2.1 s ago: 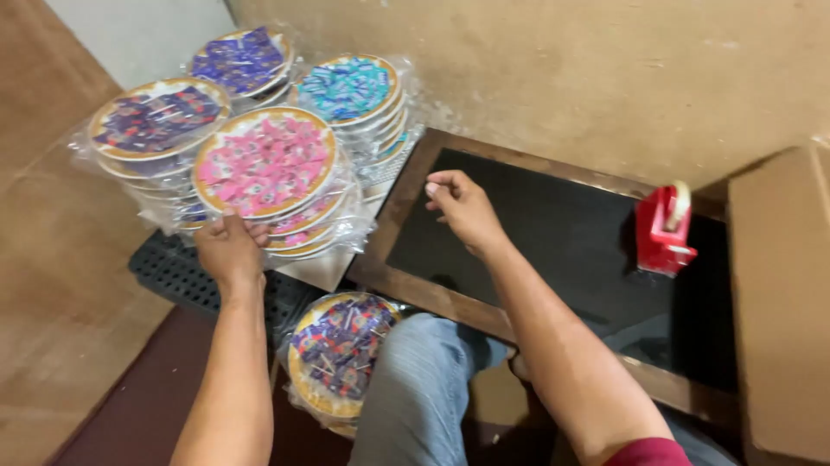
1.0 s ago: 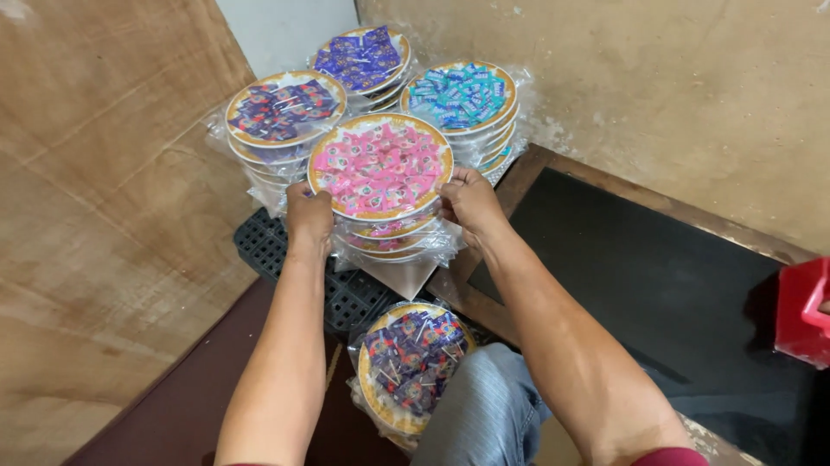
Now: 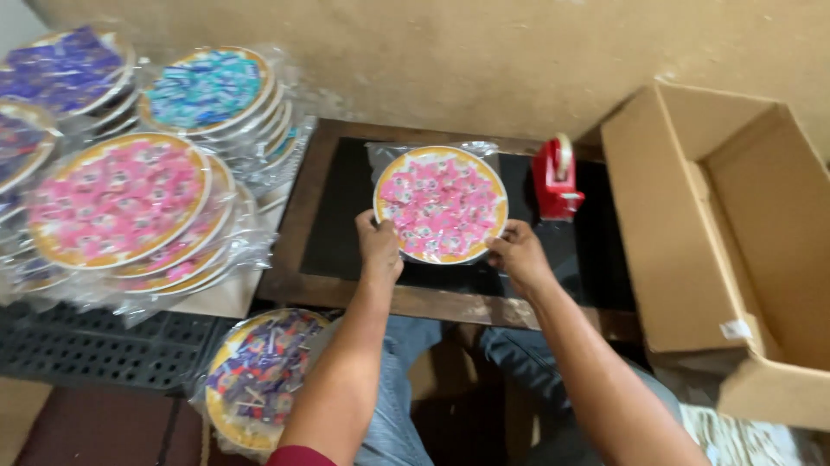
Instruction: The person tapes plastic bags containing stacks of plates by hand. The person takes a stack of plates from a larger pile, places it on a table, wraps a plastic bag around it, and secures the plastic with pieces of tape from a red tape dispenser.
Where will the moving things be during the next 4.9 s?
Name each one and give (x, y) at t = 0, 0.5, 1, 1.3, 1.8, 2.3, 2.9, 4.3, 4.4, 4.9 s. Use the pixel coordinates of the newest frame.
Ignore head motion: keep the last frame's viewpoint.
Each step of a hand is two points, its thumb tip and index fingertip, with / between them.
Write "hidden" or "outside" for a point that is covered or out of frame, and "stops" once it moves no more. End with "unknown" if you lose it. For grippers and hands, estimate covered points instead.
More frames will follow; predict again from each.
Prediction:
plastic-bagged plate of pink candies: (440, 205) (445, 215) (464, 202) (471, 191) (475, 228) (478, 229) (479, 227) (482, 221) (480, 222) (484, 213)
left hand: (388, 221)/(376, 208) (399, 226)/(387, 216) (408, 193)/(402, 180) (420, 229)/(415, 237) (437, 244)/(412, 239) (439, 237)/(417, 226) (423, 227)/(416, 232) (438, 297)/(446, 282) (442, 294)/(448, 277) (434, 285)/(453, 270)
right hand: (488, 240)/(500, 225) (437, 277)/(419, 233) (438, 226)/(432, 198) (493, 191)/(497, 172) (523, 237)/(529, 237) (515, 258)/(526, 237) (523, 257)/(530, 243) (525, 297)/(529, 278) (520, 303)/(528, 282) (525, 286)/(517, 265)

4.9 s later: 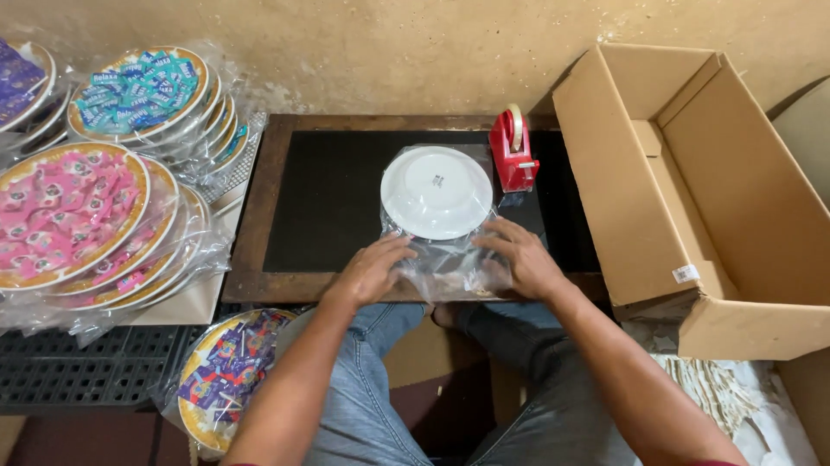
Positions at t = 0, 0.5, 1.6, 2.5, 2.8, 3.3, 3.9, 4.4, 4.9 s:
left hand: (396, 273)/(414, 256) (387, 290)/(391, 279) (429, 303)/(435, 297) (373, 276)/(392, 258) (399, 258)/(403, 259) (414, 269)/(426, 267) (424, 307)/(429, 282) (428, 265)/(417, 249) (425, 285)/(423, 265)
right hand: (484, 263)/(475, 244) (510, 276)/(502, 271) (479, 257)/(479, 250) (471, 274)/(459, 274) (469, 273)/(458, 275) (475, 281)/(461, 268) (455, 293)/(454, 283) (459, 265)/(461, 240) (462, 283)/(457, 258)

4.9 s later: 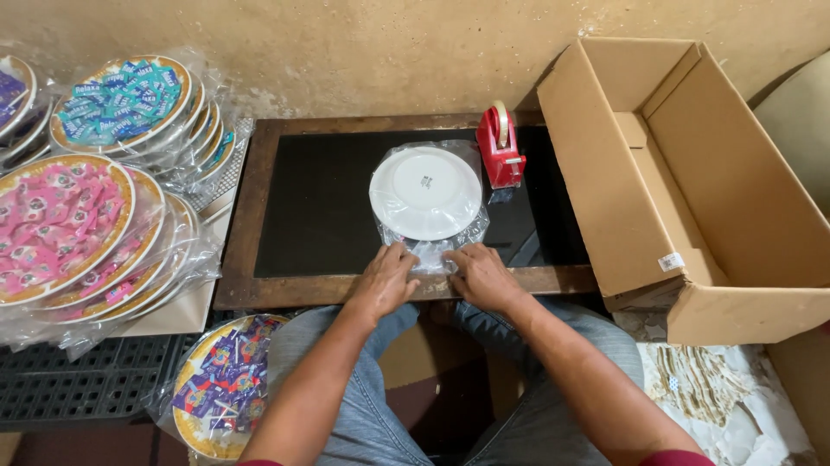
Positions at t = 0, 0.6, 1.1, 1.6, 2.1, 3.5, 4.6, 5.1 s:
left hand: (416, 284)/(414, 264) (406, 253)/(415, 244) (406, 267)/(408, 259) (401, 248)/(407, 240) (407, 262)/(409, 246) (409, 251)/(405, 255) (426, 250)/(416, 225) (425, 246)/(417, 226)
right hand: (453, 281)/(446, 256) (455, 258)/(452, 241) (450, 267)/(451, 253) (450, 248)/(451, 249) (458, 255)/(456, 245) (452, 247)/(453, 243) stops

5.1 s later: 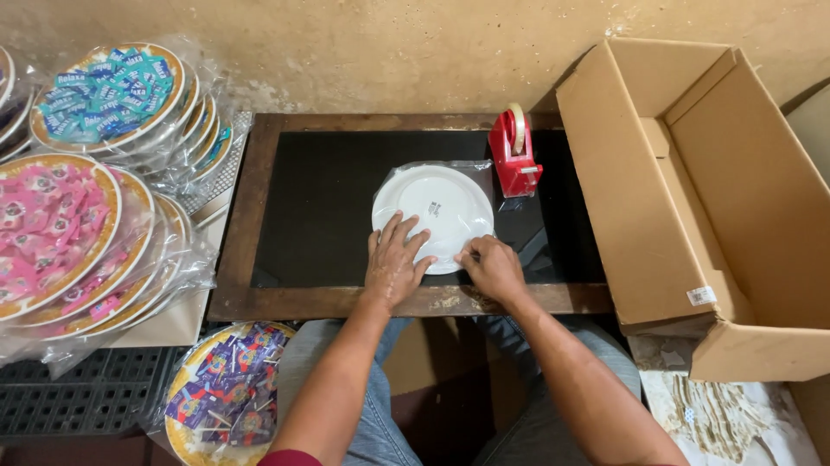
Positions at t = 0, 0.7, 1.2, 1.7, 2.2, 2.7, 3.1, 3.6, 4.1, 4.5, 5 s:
plastic-bagged plate of pink candies: (433, 217) (413, 215) stops
piece of clear tape: hidden hidden hidden hidden hidden (527, 180) (528, 182) (526, 185) (441, 246) stops
right hand: (463, 258)/(467, 260) (456, 244)/(459, 246) (536, 193)/(537, 189) (539, 171)/(537, 188) (527, 172)/(531, 181) (528, 187)/(539, 195) (528, 186)/(538, 202) (524, 192)/(531, 205) (454, 243)/(451, 246) (447, 248)/(445, 252) (441, 244)/(448, 259)

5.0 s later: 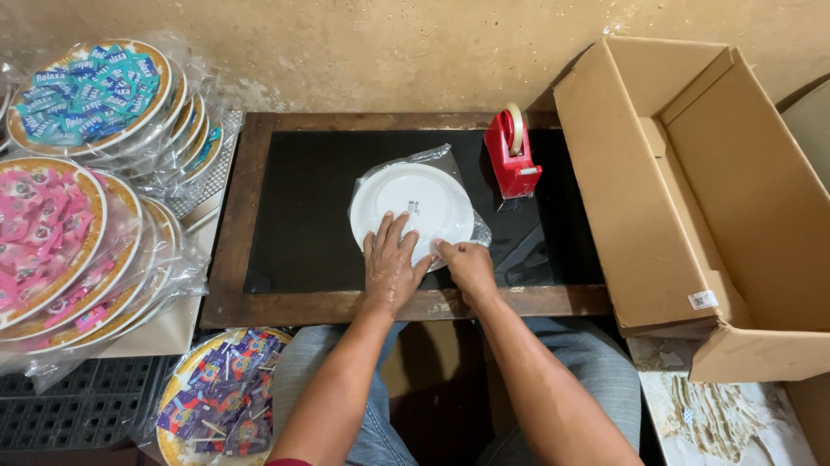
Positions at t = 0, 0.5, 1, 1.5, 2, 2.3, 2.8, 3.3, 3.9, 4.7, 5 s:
left hand: (433, 257)/(415, 238) (434, 258)/(416, 240) (433, 257)/(414, 239) (432, 256)/(415, 239) (432, 257)/(414, 241) (430, 256)/(414, 242) (432, 260)/(416, 243) (398, 247)/(415, 234) (380, 258)/(391, 230) (404, 263)/(410, 249) (411, 273)/(409, 260)
right hand: (440, 246)/(446, 261) (443, 255)/(447, 264) (444, 262)/(447, 264) (443, 260)/(465, 274) (455, 279)/(461, 281) (446, 260)/(438, 246) (442, 258)/(431, 239) (446, 260)/(432, 233) (457, 257)/(444, 227) (437, 277)/(437, 253) (437, 268)/(435, 252)

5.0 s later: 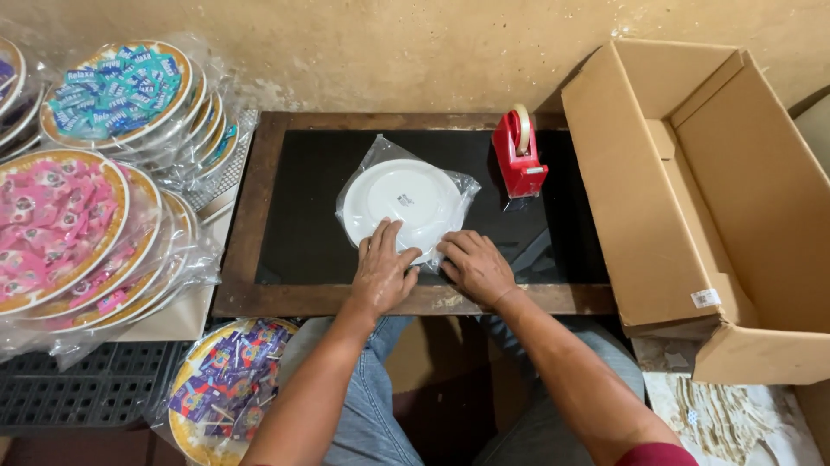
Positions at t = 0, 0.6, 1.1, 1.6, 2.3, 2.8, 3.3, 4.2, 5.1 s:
piece of clear tape: hidden hidden hidden hidden hidden hidden hidden (533, 180) (433, 240)
left hand: (417, 268)/(416, 256) (429, 274)/(416, 255) (424, 251)/(413, 256) (425, 251)/(411, 231) stops
right hand: (442, 263)/(440, 247) (436, 252)/(438, 250) (434, 258)/(440, 243) (434, 242)/(446, 236) (536, 170)/(542, 169) (535, 164)/(536, 175) (541, 163)/(548, 170) (534, 184)/(538, 189) (444, 237)/(440, 235)

